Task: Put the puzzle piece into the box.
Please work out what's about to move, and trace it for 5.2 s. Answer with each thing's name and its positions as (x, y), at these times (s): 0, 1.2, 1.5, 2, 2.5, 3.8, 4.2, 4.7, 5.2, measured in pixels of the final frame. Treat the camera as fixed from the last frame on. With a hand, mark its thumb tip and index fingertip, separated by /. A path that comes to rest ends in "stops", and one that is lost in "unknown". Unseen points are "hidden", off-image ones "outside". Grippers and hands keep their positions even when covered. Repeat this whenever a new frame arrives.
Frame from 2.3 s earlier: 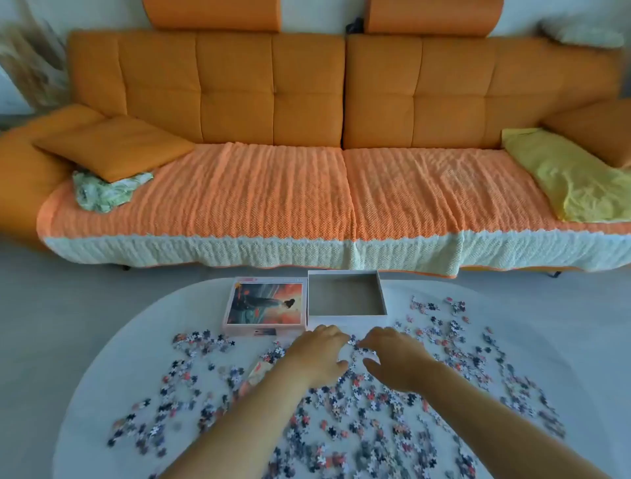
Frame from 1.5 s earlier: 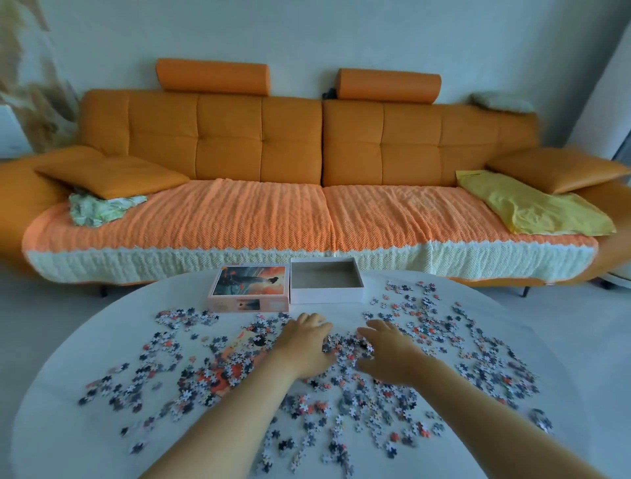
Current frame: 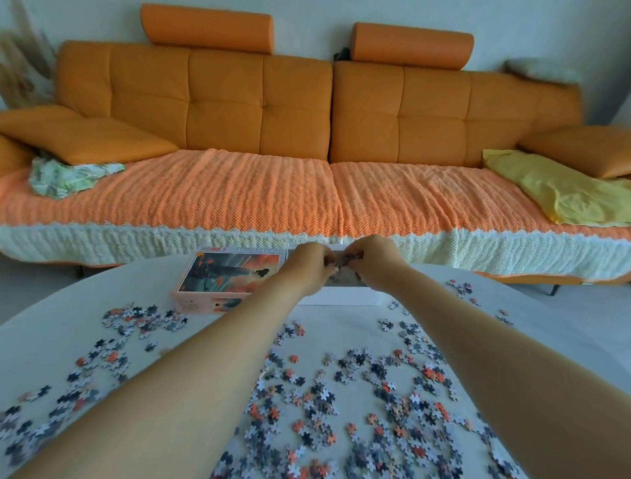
white open puzzle box: (340, 282) (344, 325) stops
handful of puzzle pieces: (341, 260) (351, 334) (351, 334) (351, 334) (351, 334) hidden hidden hidden hidden
handful of puzzle pieces: hidden hidden (389, 420) (383, 419) (374, 404) hidden hidden hidden hidden
handful of puzzle pieces: hidden hidden hidden hidden hidden hidden (360, 444) (339, 442) (332, 425)
left hand: (334, 263)/(341, 267) (347, 377)/(358, 351) (400, 463)/(381, 373) (378, 452)/(370, 374) (360, 401)/(369, 389) (342, 407)/(339, 373) (358, 472)/(345, 386) (333, 474)/(325, 383) (319, 426)/(332, 410)
right hand: (353, 258)/(341, 263) (395, 368)/(372, 358) (390, 446)/(384, 379) (392, 471)/(387, 375) (386, 421)/(378, 398) (376, 405)/(359, 374) (381, 435)/(361, 392) (355, 474)/(354, 384) (347, 430)/(336, 414)

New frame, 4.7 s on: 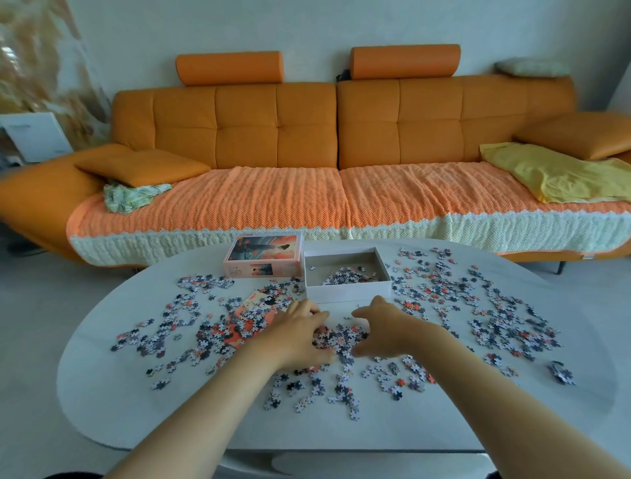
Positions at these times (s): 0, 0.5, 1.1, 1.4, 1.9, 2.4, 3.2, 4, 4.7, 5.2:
handful of puzzle pieces: (340, 337) (335, 328) (346, 264) (345, 271) hidden hidden hidden hidden hidden hidden
handful of puzzle pieces: hidden hidden hidden hidden hidden (348, 345) (338, 331) (344, 267) hidden hidden
left hand: (336, 352)/(331, 307) (327, 330)/(336, 323) (336, 264)/(341, 265) (336, 266)/(342, 264) (340, 311)/(344, 297) (346, 356)/(348, 317) (336, 335)/(340, 318) (340, 265)/(348, 257) (316, 295)/(323, 273) (309, 367)/(297, 311)
right hand: (350, 352)/(351, 308) (346, 331)/(339, 325) (358, 261)/(351, 252) (358, 266)/(350, 270) (362, 279)/(348, 282) (371, 330)/(351, 325) (334, 341)/(334, 323) (351, 262)/(346, 266) (347, 294)/(339, 283) (311, 337)/(305, 313)

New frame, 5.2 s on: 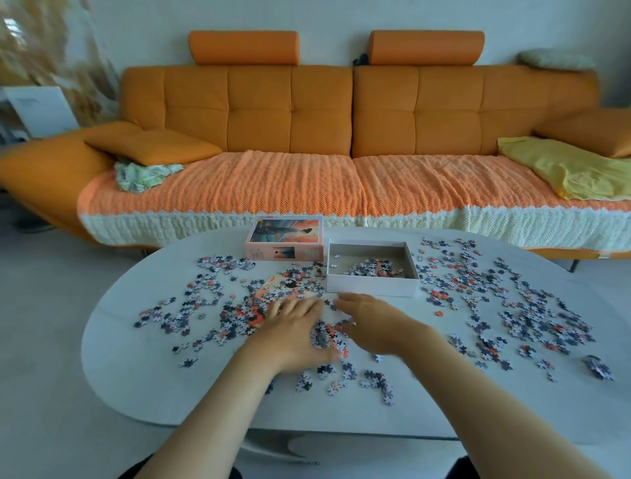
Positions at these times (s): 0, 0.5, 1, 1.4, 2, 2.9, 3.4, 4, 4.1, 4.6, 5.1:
handful of puzzle pieces: hidden (359, 331) (348, 324) (345, 316) (360, 263) hidden hidden hidden hidden hidden hidden
handful of puzzle pieces: hidden hidden hidden hidden hidden hidden (358, 331) (386, 344) (381, 336) (386, 338) (366, 333)
left hand: (341, 351)/(325, 295) (351, 359)/(342, 304) (347, 349)/(335, 295) (342, 324)/(345, 301) (359, 269)/(361, 260) (330, 267)/(339, 271) (358, 331)/(360, 303) (390, 363)/(384, 317) (389, 353)/(380, 310) (390, 349)/(389, 317) (363, 356)/(358, 302)
right hand: (341, 321)/(332, 298) (392, 363)/(383, 311) (362, 338)/(370, 296) (344, 327)/(341, 304) (365, 266)/(365, 265) (368, 267)/(355, 265) (376, 320)/(352, 310) (409, 354)/(405, 333) (397, 345)/(392, 324) (424, 378)/(416, 346) (377, 356)/(382, 307)

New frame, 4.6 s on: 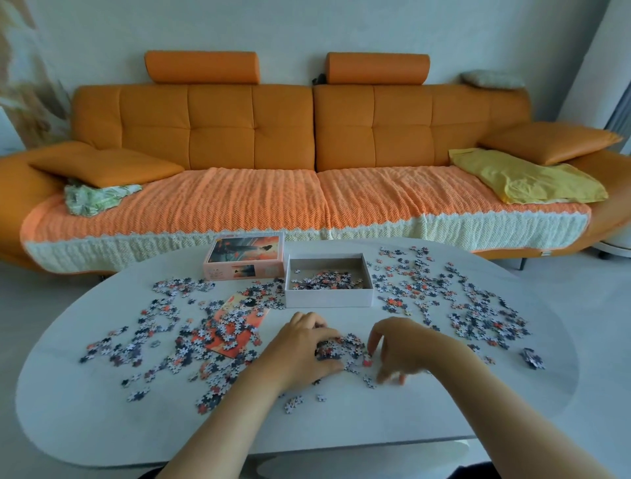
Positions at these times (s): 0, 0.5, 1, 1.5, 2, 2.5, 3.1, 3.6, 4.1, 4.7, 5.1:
handful of puzzle pieces: (342, 350) (323, 346) (313, 330) (320, 265) (314, 281) hidden hidden hidden hidden hidden hidden
handful of puzzle pieces: hidden hidden hidden (320, 336) (320, 336) (320, 336) (325, 345) (307, 346) (302, 342) (308, 332) (316, 281)
left hand: (346, 360)/(345, 328) (320, 370)/(315, 316) (312, 336)/(317, 328) (317, 269)/(320, 265) (306, 274)/(310, 268) (319, 352)/(317, 317) (326, 374)/(314, 321) (305, 368)/(301, 322) (303, 365)/(293, 319) (304, 335)/(301, 330) (306, 286)/(307, 283)
right hand: (378, 385)/(371, 355) (333, 369)/(339, 319) (321, 341)/(318, 329) (327, 268)/(322, 266) (327, 274)/(316, 274) (332, 327)/(313, 325) (337, 358)/(332, 327) (320, 354)/(320, 323) (302, 370)/(307, 309) (313, 338)/(310, 330) (326, 288)/(324, 284)

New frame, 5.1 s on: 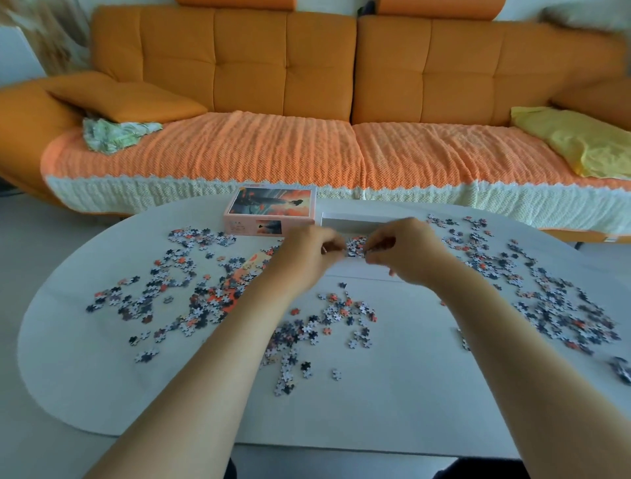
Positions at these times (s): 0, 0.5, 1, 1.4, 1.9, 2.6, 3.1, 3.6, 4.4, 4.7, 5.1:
handful of puzzle pieces: (340, 312) (340, 312) (340, 312) (340, 312) (340, 315) (335, 309) (346, 285) (357, 245) hidden hidden hidden
handful of puzzle pieces: hidden hidden hidden hidden hidden hidden hidden hidden (308, 345) (269, 356) (300, 345)
left hand: (344, 252)/(346, 249) (355, 239)/(360, 235) (330, 292)/(334, 274) (343, 370)/(338, 299) (345, 337)/(340, 289) (339, 324)/(341, 298) (347, 293)/(353, 287) (352, 240)/(356, 238) (319, 363)/(320, 319) (275, 388)/(266, 309) (309, 382)/(298, 313)
right hand: (369, 257)/(367, 253) (372, 235)/(367, 242) (353, 287)/(333, 282) (358, 319)/(343, 294) (356, 326)/(348, 297) (345, 325)/(342, 315) (349, 297)/(350, 297) (367, 240)/(360, 238) (346, 317)/(327, 321) (282, 360)/(289, 307) (299, 346)/(290, 310)

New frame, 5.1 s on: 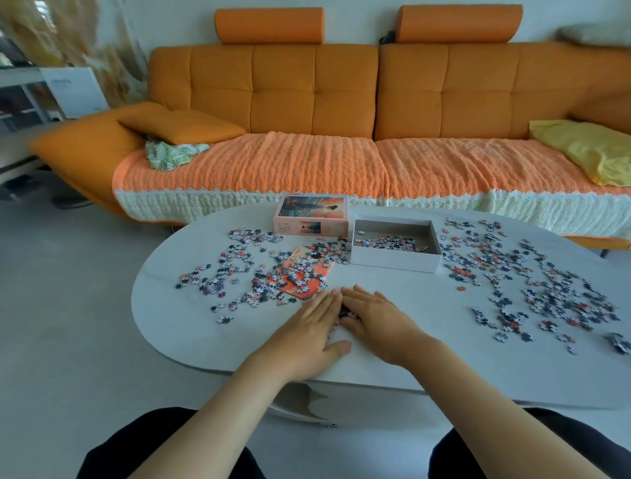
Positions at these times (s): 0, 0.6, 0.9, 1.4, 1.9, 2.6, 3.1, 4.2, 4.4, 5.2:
orange picture card: (304, 272) (326, 266) (319, 259) stops
handful of puzzle pieces: (342, 314) (389, 294) (377, 288) (380, 281) (388, 235) hidden hidden hidden hidden hidden
handful of puzzle pieces: hidden hidden hidden hidden (381, 286) (381, 286) (381, 286) (374, 287) (373, 283) (392, 229)
left hand: (352, 339)/(341, 289) (392, 287)/(388, 252) (373, 300)/(372, 269) (371, 283)/(379, 276) (377, 230)/(387, 221) (355, 265)/(363, 260) (359, 284)/(359, 254) (375, 296)/(375, 270) (374, 292)/(374, 272) (385, 227)/(389, 220)
right hand: (342, 314)/(333, 288) (391, 292)/(388, 268) (378, 300)/(381, 272) (390, 277)/(384, 279) (403, 232)/(392, 232) (388, 271)/(369, 266) (390, 283)/(373, 272) (373, 299)/(373, 286) (375, 291)/(375, 284) (400, 233)/(392, 226)

